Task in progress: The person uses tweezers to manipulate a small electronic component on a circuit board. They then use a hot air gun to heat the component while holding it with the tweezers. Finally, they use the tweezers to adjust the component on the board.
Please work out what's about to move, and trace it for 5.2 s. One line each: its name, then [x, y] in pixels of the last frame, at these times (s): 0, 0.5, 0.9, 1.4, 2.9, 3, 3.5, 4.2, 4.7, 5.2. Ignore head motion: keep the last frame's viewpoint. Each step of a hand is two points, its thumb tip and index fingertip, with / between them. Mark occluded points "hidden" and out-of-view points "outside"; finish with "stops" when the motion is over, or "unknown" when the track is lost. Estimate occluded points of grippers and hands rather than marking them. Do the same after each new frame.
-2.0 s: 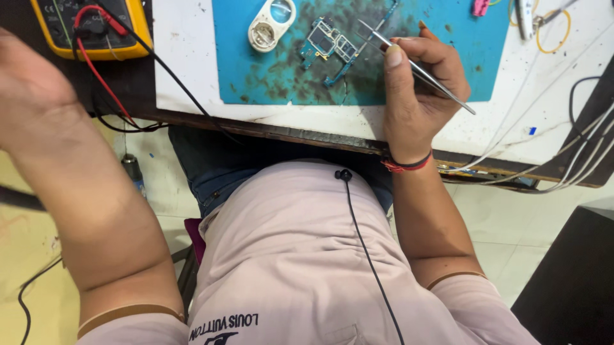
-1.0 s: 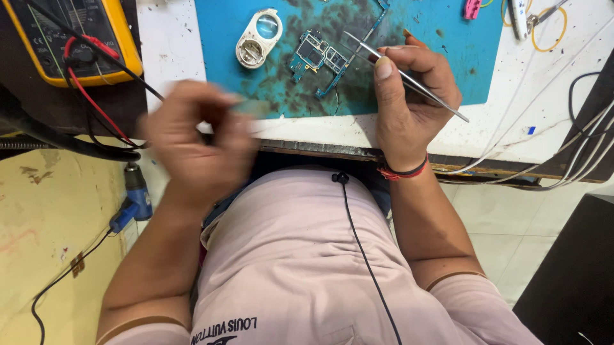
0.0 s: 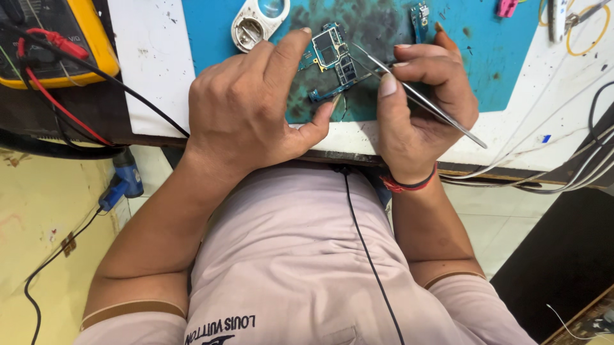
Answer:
white folding magnifier loupe: [260, 20] [260, 20] [260, 20] [260, 20] [260, 20] [260, 20] [260, 20] [251, 14] [246, 7] [246, 7]
left hand: [321, 103]/[299, 35] [325, 101]/[303, 33] [325, 101]/[303, 34] [324, 101]/[302, 34] [324, 105]/[300, 32] [325, 107]/[300, 33] [325, 109]/[298, 37] [332, 98]/outside [336, 105]/[312, 12] [333, 106]/[320, 21]

